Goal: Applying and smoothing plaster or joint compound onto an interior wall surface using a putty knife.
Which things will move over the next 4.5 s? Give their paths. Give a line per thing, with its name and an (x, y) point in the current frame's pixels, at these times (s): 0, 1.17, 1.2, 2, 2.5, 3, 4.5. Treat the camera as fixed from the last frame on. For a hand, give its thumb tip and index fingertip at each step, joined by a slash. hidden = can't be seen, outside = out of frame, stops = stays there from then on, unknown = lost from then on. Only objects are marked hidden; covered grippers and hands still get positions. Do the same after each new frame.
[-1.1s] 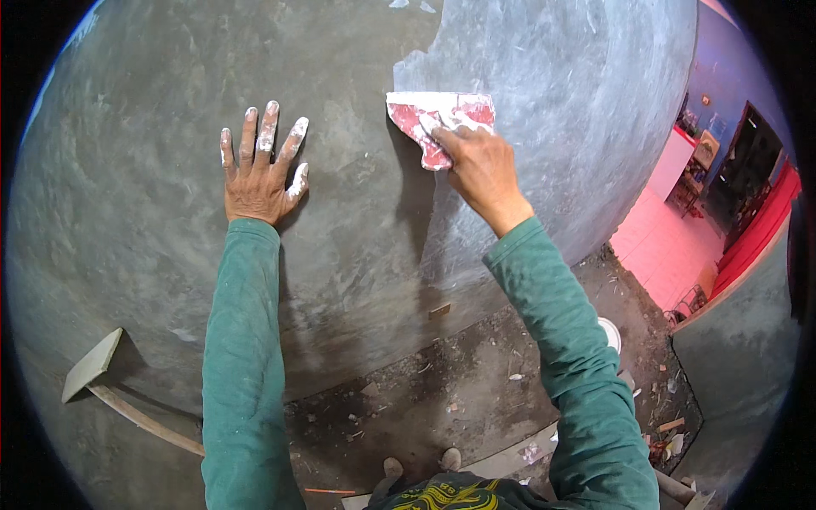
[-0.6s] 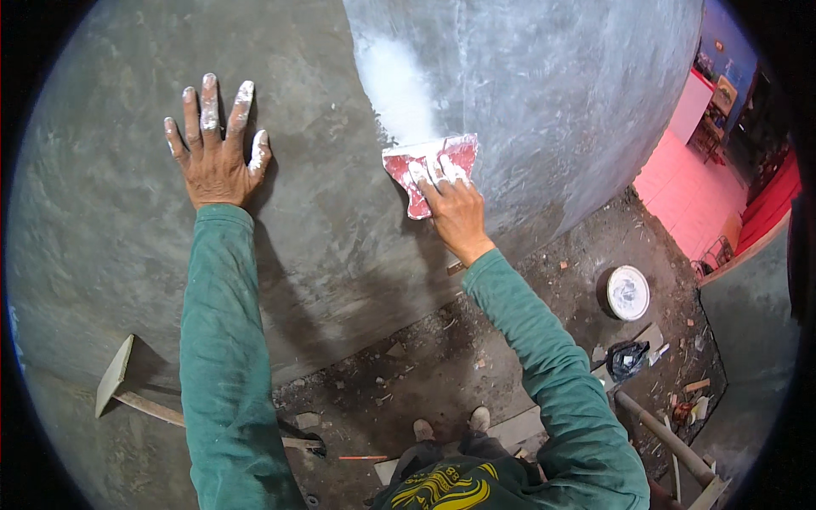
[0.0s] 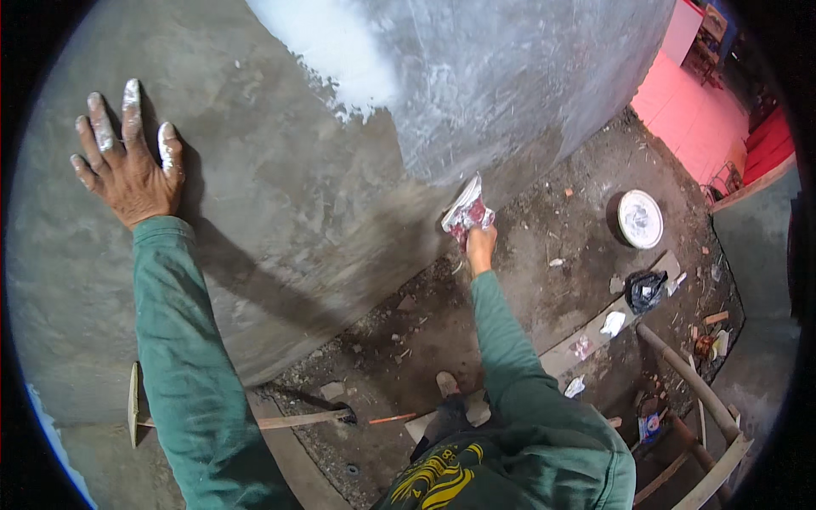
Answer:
red plastic putty knife: (468, 213) (400, 118) (397, 115) (338, 58) (359, 11) outside outside
left hand: (173, 117)/(139, 79) (181, 117)/(154, 79) (183, 117)/(157, 79) (185, 117)/(159, 77) (187, 117)/(162, 75) (196, 116)/(169, 72) (199, 115)/(172, 71)
right hand: (470, 223)/(467, 214) (402, 130)/(404, 119) (393, 128)/(397, 114) (352, 90)/(347, 51) (370, 49)/(367, 5) (428, 6)/outside (356, 4)/outside

